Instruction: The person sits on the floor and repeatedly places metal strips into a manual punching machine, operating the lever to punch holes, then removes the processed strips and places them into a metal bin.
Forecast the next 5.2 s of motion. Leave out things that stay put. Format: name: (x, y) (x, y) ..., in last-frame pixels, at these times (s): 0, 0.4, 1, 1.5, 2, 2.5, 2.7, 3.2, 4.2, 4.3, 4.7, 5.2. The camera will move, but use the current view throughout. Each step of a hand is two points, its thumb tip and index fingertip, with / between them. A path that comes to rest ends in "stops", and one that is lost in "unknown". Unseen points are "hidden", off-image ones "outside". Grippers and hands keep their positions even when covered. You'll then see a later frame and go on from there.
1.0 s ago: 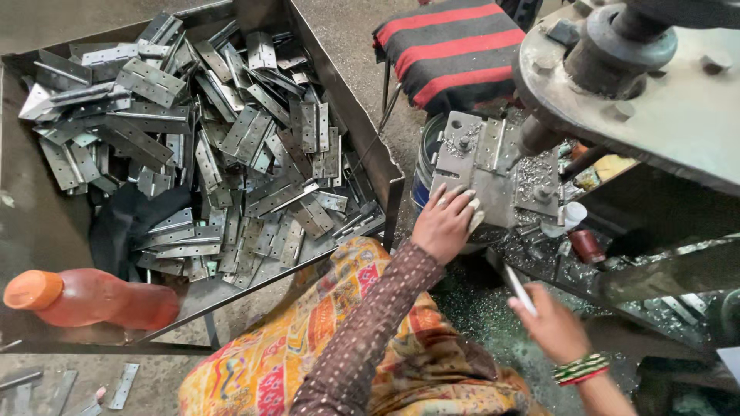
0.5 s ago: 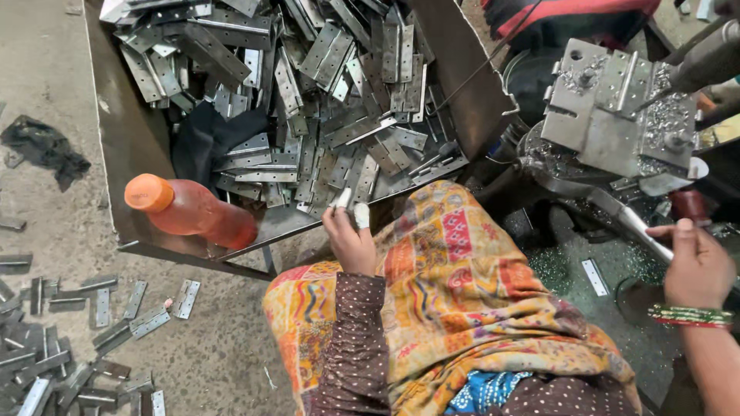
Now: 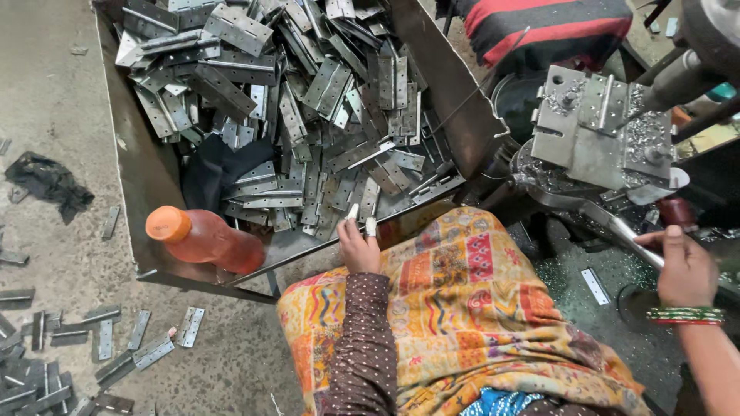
metal press lever handle: (620, 230) (608, 219) (606, 221) (614, 218) (609, 229) (613, 237) (614, 231) (606, 218) (574, 246) (559, 258) (583, 233) (560, 252)
steel hinge with holes: (355, 153) (355, 153) (355, 153) (355, 153) (355, 153) (356, 141) (348, 155) (549, 197) (606, 135) (611, 134) (605, 136) (608, 118)
left hand: (369, 225)/(353, 218) (387, 238)/(372, 224) (496, 248)/(496, 226) (403, 227)/(401, 207) (336, 163)/(336, 145) (334, 159)/(336, 147) (330, 172)/(324, 155) (500, 210)/(499, 193) (574, 167)/(570, 158) (581, 159)/(571, 151) (572, 171)/(568, 157) (579, 150)/(576, 139)
right hand: (674, 228)/(645, 242) (648, 221)/(624, 230) (638, 229)/(615, 237) (653, 222)/(627, 234) (650, 236)/(623, 249) (658, 247)/(629, 268) (656, 242)/(635, 247) (632, 231)/(624, 230) (574, 272)/(589, 267) (560, 279)/(575, 280) (573, 260)/(601, 255) (560, 278)/(573, 279)

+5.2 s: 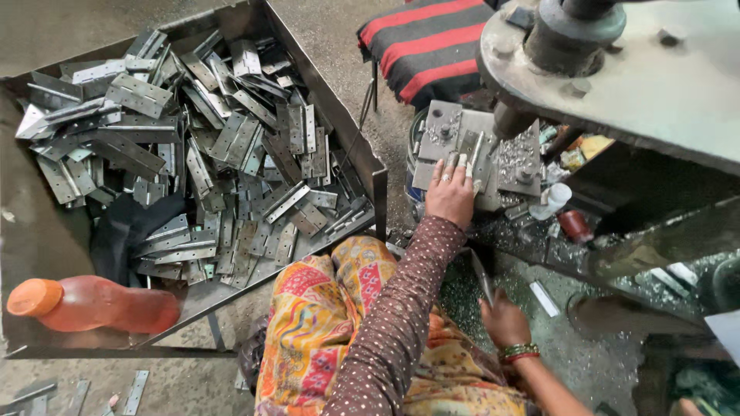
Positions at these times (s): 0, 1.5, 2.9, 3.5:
metal press lever handle: (481, 277) (495, 261) (483, 277) (487, 271)
steel hinge with holes: (475, 157) (473, 178) (478, 170) (477, 158)
left hand: (466, 184)/(464, 174) (471, 213)/(470, 199) (471, 194)/(464, 181) (470, 182)/(466, 173)
right hand: (482, 303)/(496, 303) (506, 255)/(531, 241) (482, 307)/(500, 287) (486, 298)/(508, 293)

